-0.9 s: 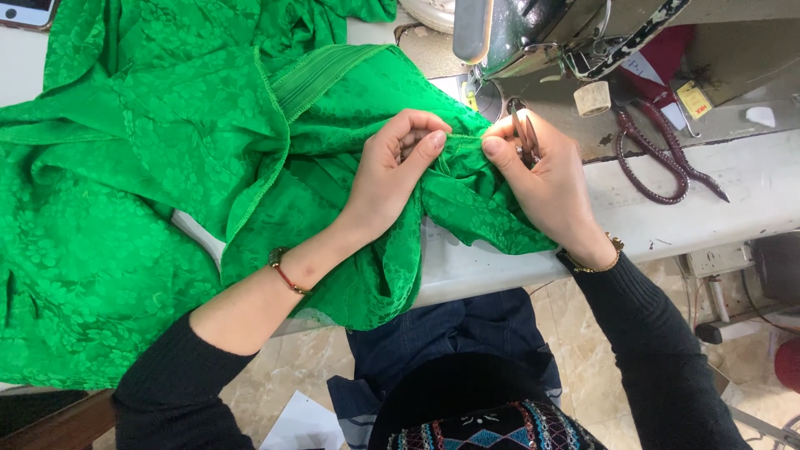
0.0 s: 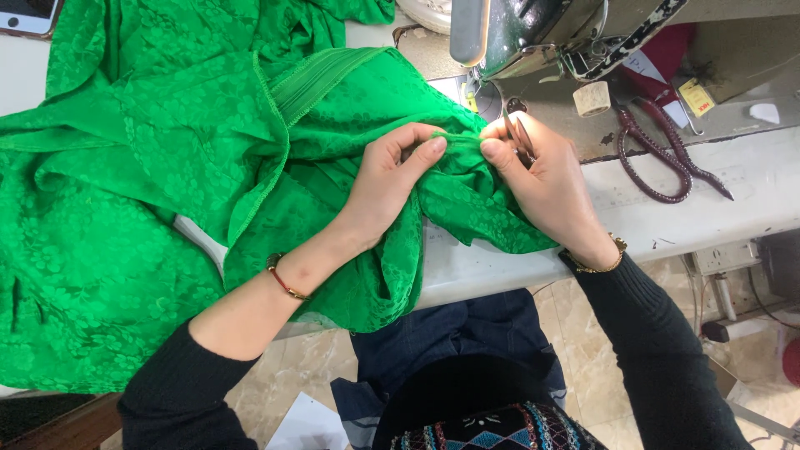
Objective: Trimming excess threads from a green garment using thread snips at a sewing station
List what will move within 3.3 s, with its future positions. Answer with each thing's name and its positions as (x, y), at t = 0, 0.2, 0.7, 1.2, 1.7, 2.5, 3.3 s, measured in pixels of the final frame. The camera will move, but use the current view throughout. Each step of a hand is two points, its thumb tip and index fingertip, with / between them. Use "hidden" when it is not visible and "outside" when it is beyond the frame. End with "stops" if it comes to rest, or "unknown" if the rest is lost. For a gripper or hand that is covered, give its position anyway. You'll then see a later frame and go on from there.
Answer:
green patterned garment: (250, 172) (251, 173) (255, 171) (272, 168) stops
metal thread snips: (521, 139) (523, 141) (544, 184) (541, 146) (491, 157) stops
left hand: (442, 143)/(451, 142) (450, 146)/(455, 134) (465, 191)/(475, 184) (464, 139)/(472, 139) (455, 139)/(466, 144) (457, 136)/(457, 155) (455, 136)/(466, 141)
right hand: (482, 140)/(480, 142) (483, 151)/(486, 141) (507, 188)/(511, 197) (528, 153)/(538, 121) (485, 165)/(471, 136) stops

